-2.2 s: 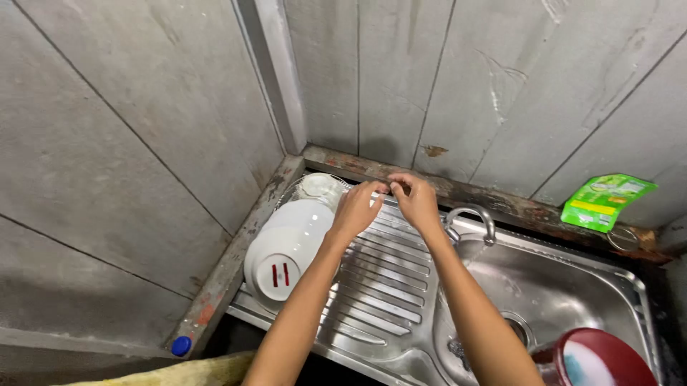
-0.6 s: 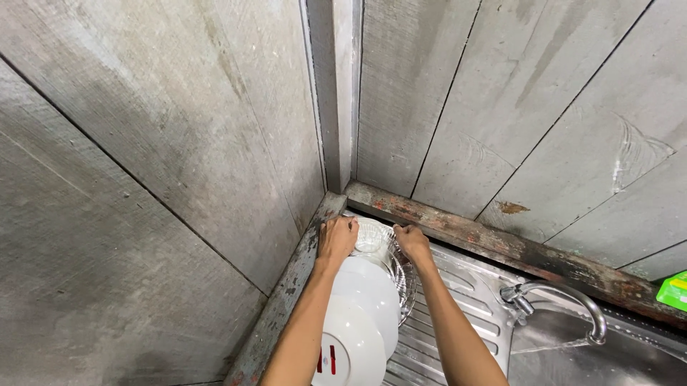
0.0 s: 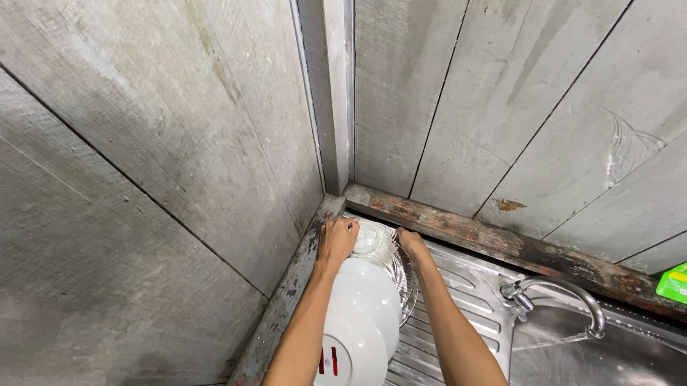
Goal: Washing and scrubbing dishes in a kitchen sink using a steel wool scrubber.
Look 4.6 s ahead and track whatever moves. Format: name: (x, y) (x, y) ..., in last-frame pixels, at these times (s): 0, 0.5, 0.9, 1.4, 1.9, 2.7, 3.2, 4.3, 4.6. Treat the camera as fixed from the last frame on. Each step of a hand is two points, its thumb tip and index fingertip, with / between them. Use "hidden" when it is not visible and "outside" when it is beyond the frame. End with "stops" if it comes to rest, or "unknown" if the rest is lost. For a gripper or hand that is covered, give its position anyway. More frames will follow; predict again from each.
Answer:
white bowl with orange and yellow pattern inside: (374, 240) (378, 237) (384, 230) (428, 216) (430, 233) (413, 235) (415, 239) outside outside
clear glass plate: (381, 270) (382, 273) (382, 271) (375, 265) (377, 265) (370, 269) (370, 271) (367, 283) (367, 283)
left hand: (355, 220)/(354, 222) (358, 219)/(354, 223) (360, 218)/(354, 226) (356, 220)/(351, 230) (359, 220)/(355, 223) (361, 234)/(355, 239) (366, 239)/(360, 242) (505, 366)/(503, 347) (530, 375)/(531, 350)
right hand: (399, 227)/(400, 239) (404, 234)/(399, 232) (412, 226)/(406, 224) (458, 233)/(454, 220) (446, 236)/(429, 230) (438, 243)/(419, 246) (424, 243)/(418, 247) outside outside

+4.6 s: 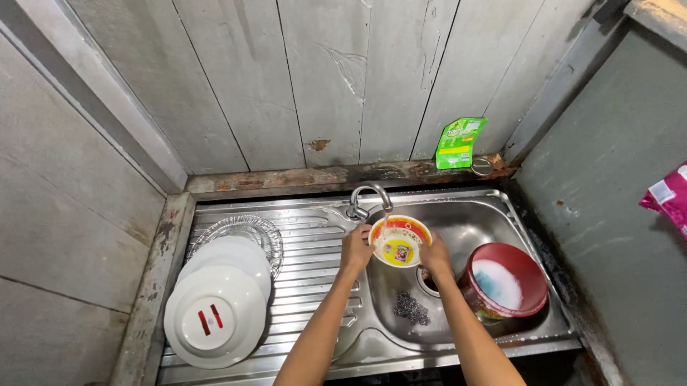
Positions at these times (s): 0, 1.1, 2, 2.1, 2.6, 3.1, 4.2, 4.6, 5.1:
white bowl with orange and yellow pattern inside: (399, 242) (398, 251) (388, 257) stops
red plastic bucket: (502, 282) (502, 282) (502, 282) (502, 282) (486, 279) (445, 240) (454, 240) stops
blue sponge: (486, 283) (486, 283) (486, 283) (486, 283) (486, 283) (486, 283) (455, 205) (459, 212) (451, 223)
left hand: (373, 245)/(369, 228) (380, 243)/(381, 241) (415, 281)/(414, 274) (424, 283)/(422, 274) (465, 281)/(452, 259) (424, 235)/(416, 217) (454, 214)/(451, 206) (449, 214)/(451, 208) (442, 226)/(443, 221)
right hand: (422, 243)/(426, 231) (406, 241)/(410, 222) (426, 271)/(422, 266) (437, 278)/(435, 272) (490, 298)/(524, 279) (472, 244)/(487, 226) (472, 211)/(460, 201) (475, 219)/(467, 203) (466, 230)/(459, 216)

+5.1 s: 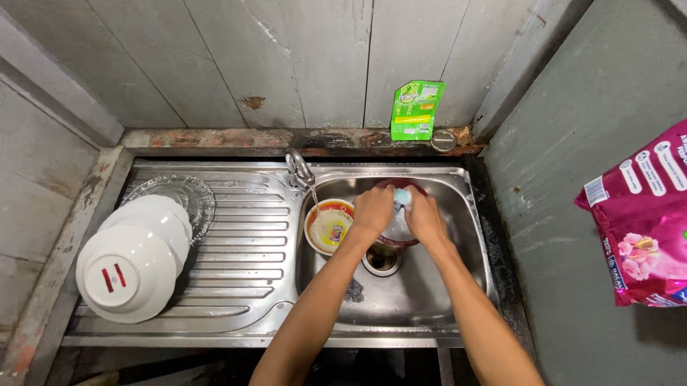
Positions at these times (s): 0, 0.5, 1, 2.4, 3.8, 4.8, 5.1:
blue sponge: (401, 197) (314, 204) (282, 282) (466, 188) hidden (399, 144) (325, 128)
left hand: (386, 200)/(389, 195) (303, 210)/(303, 196) (269, 296)/(266, 282) (458, 191)/(460, 185) (371, 227)/(374, 223) (379, 144)/(382, 143) (308, 128)/(313, 123)
right hand: (409, 207)/(404, 191) (307, 210)/(308, 202) (275, 285)/(299, 290) (476, 200)/(472, 180) (393, 231)/(391, 230) (412, 148)/(402, 135) (339, 131)/(328, 118)

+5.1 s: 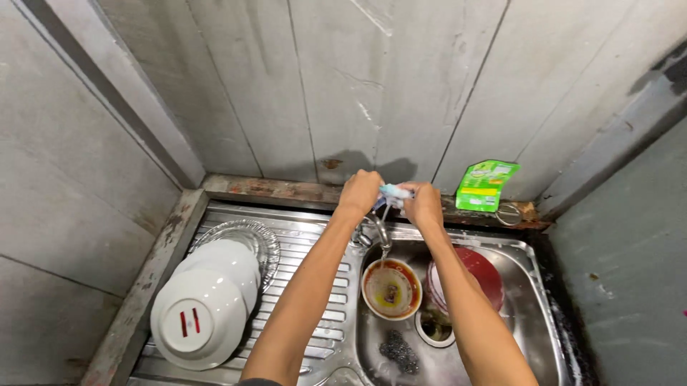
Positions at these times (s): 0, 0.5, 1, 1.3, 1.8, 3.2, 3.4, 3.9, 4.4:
blue sponge: (394, 193) (354, 238) (387, 351) (491, 381) (475, 321) (376, 191) (442, 215) (445, 281) (445, 281)
steel wool scrubber: (398, 352) (398, 352) (398, 352) (398, 352) (398, 352) (398, 352) (398, 352) (398, 352) (389, 321)
left hand: (377, 191)/(381, 187) (335, 253)/(338, 238) (357, 377)/(366, 370) outside (464, 341)/(466, 319) (360, 191)/(357, 179) (413, 209)/(416, 201) (399, 262)/(402, 257) (386, 314)/(382, 312)
right hand: (407, 197)/(398, 185) (359, 244)/(345, 229) (397, 385)/(383, 366) outside (476, 352)/(473, 342) (378, 196)/(374, 188) (435, 214)/(434, 201) (431, 248)/(430, 241) (391, 283)/(388, 282)

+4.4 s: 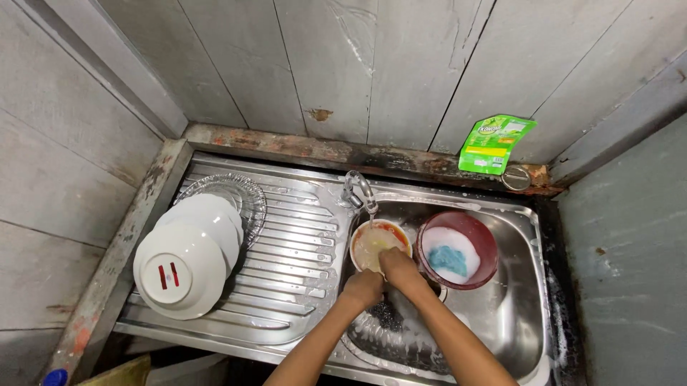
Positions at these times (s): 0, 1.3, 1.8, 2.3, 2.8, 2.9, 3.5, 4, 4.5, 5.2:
steel wool scrubber: (381, 300) (315, 292) (325, 188) (336, 216) (319, 349) (327, 365) (325, 230) (321, 296) (404, 380) (512, 357)
left hand: (379, 292)/(375, 289) (300, 312)/(309, 297) (311, 187)/(319, 178) (323, 217)/(333, 210) (304, 359)/(310, 341) (309, 378)/(314, 359) (316, 228)/(324, 221) (311, 302)/(318, 289) (394, 383)/(404, 369) (501, 353)/(523, 350)
right hand: (386, 260)/(384, 259) (321, 316)/(318, 296) (318, 218)/(324, 197) (334, 243)/(338, 222) (323, 351)/(330, 347) (327, 377)/(332, 369) (334, 241)/(333, 223) (319, 305)/(325, 299) outside outside/(525, 366)

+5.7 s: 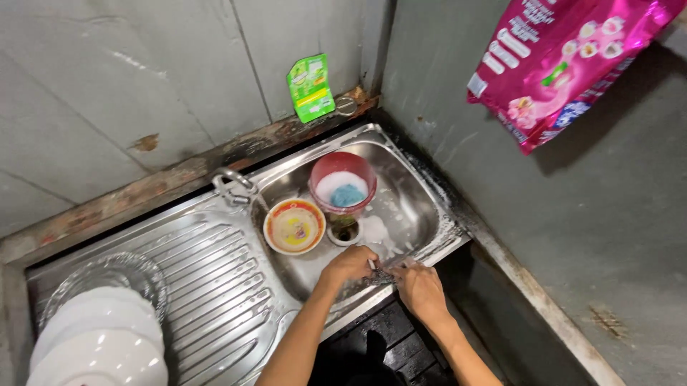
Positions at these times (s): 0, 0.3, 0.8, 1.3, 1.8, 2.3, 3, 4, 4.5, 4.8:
steel wool scrubber: (380, 276) (338, 297) (448, 222) (440, 185) (396, 138) (403, 143) (424, 167) (443, 183) (411, 149) (387, 123)
left hand: (370, 275)/(377, 267) (330, 294)/(340, 282) (430, 219)/(436, 217) (424, 194)/(433, 185) (383, 147)/(389, 141) (381, 151)/(393, 149) (409, 176)/(418, 169) (413, 190)/(440, 186) (397, 160)/(408, 153) (370, 136)/(385, 124)
right hand: (400, 280)/(391, 269) (349, 312)/(347, 301) (437, 243)/(445, 229) (430, 216)/(440, 194) (395, 162)/(399, 143) (403, 174)/(406, 153) (423, 196)/(427, 174) (443, 217)/(445, 193) (413, 178)/(416, 156) (391, 146)/(393, 129)

